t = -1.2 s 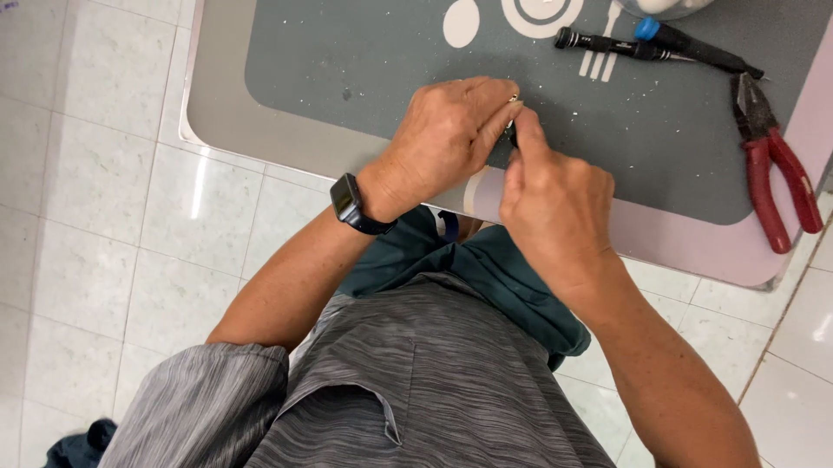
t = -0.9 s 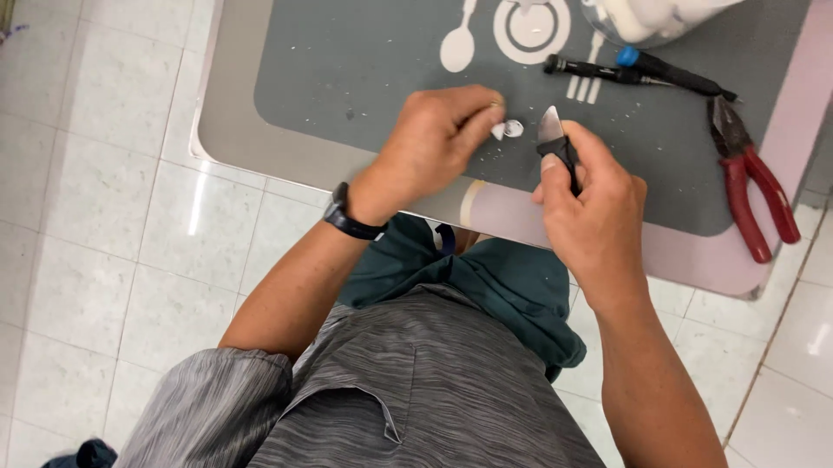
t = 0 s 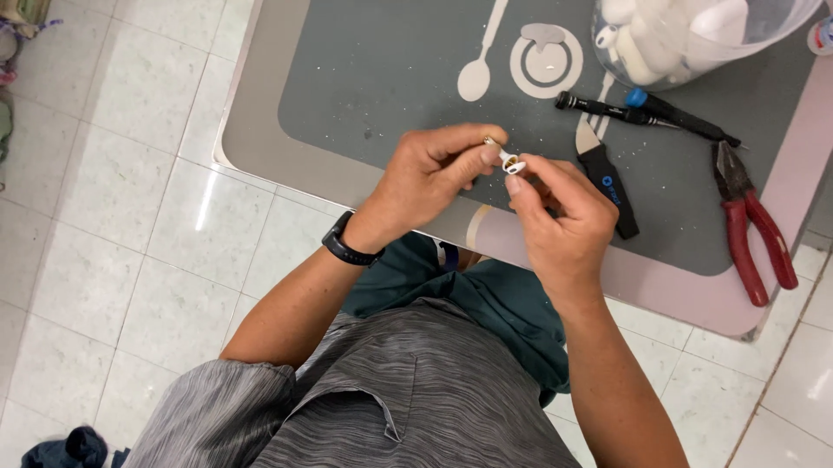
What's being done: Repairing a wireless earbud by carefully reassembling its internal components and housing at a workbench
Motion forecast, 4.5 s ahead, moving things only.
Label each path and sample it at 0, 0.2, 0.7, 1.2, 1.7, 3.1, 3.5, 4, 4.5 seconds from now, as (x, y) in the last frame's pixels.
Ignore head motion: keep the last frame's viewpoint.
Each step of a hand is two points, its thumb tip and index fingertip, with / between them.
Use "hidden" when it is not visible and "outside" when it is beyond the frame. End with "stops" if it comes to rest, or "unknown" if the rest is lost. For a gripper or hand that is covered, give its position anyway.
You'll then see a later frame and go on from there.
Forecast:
white wireless earbud: (512, 162) (517, 161) (517, 168) (519, 170) (525, 175) (525, 179) (521, 183) (513, 176) (506, 174)
left hand: (493, 152)/(509, 131) (500, 160)/(513, 138) (495, 161)/(511, 143) (494, 166)/(512, 157) (499, 169)/(518, 165) (499, 174)/(519, 166) (505, 182)/(523, 157) (514, 194)/(527, 156) (520, 180)/(525, 159)
right hand: (510, 176)/(522, 155) (516, 177)/(529, 153) (532, 179)/(535, 158) (536, 178)/(539, 159) (541, 180)/(544, 160) (531, 185)/(542, 169) (542, 182)/(539, 158) (532, 175)/(531, 163) (530, 169)/(517, 173)

